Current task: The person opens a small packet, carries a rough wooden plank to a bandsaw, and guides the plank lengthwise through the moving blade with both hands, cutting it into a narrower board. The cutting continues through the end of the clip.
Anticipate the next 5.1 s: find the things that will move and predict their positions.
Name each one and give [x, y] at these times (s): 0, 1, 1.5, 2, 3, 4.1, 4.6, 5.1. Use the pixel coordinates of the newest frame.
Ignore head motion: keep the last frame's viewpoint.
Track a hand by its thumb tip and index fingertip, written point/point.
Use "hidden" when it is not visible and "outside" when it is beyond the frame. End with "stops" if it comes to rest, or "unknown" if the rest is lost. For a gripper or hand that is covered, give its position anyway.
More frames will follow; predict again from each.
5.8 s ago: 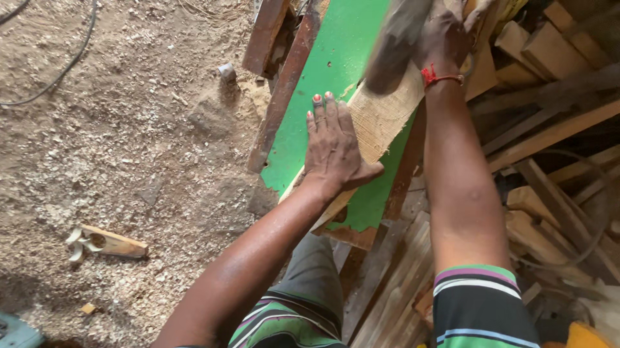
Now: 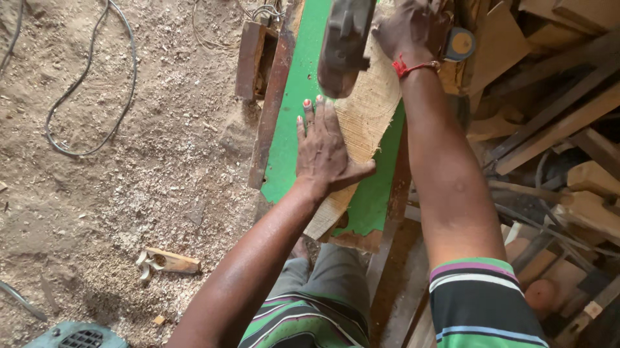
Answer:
right hand: [380, 14]/[404, 1] [376, 15]/outside [379, 11]/outside [380, 14]/outside [379, 17]/outside [373, 11]/outside [379, 18]/outside [384, 19]/outside

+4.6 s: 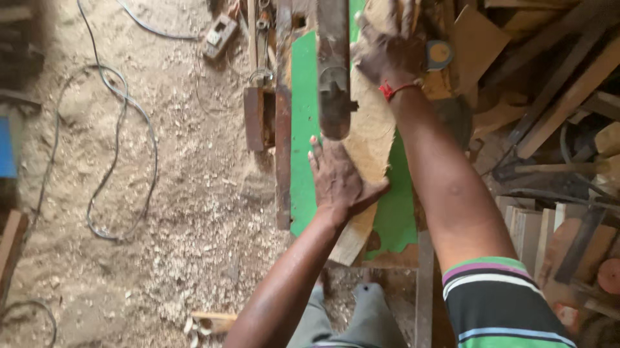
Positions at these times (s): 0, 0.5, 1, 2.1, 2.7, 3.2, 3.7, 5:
left hand: [388, 183]/[331, 130] [391, 178]/[331, 128] [396, 180]/[331, 129] [389, 168]/[331, 124] [393, 177]/[330, 129] stops

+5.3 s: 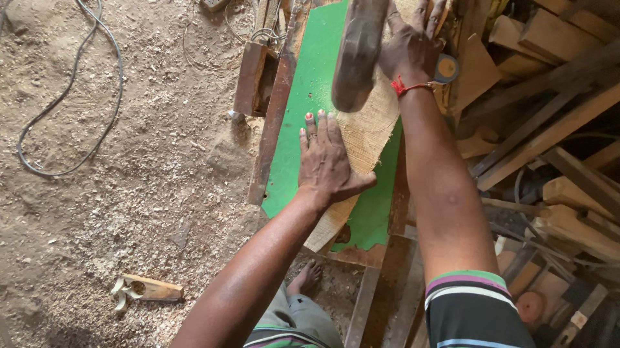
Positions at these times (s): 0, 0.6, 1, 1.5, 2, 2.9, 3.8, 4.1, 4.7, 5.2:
right hand: [372, 35]/outside [374, 44]/outside [371, 41]/outside [378, 35]/[391, 1] [369, 42]/[389, 3] [359, 38]/[388, 5] [371, 42]/outside [370, 36]/[386, 1] [378, 38]/[387, 2] [380, 36]/[392, 10]

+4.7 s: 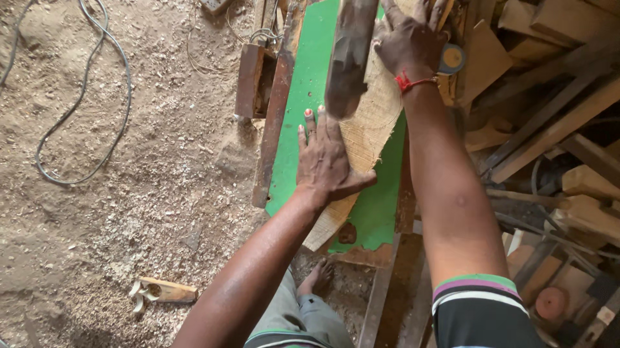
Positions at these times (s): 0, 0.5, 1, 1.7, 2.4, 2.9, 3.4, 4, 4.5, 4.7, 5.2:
rough pale wooden plank: [376, 118] [377, 115] [376, 115] [374, 114] [375, 115] [374, 116] [374, 115] [367, 116] [362, 114] stops
left hand: [377, 178]/[324, 110] [378, 177]/[325, 108] [376, 177]/[325, 108] [372, 175]/[324, 106] [374, 176]/[324, 108] [371, 177]/[323, 107] [368, 181]/[323, 109] [365, 180]/[319, 107] [362, 178]/[316, 107] stops
right hand: [379, 31]/outside [382, 28]/[393, 0] [379, 22]/[395, 9] [381, 24]/[398, 18] [387, 29]/[405, 14] [383, 31]/[398, 15] [376, 28]/outside [375, 26]/outside stops

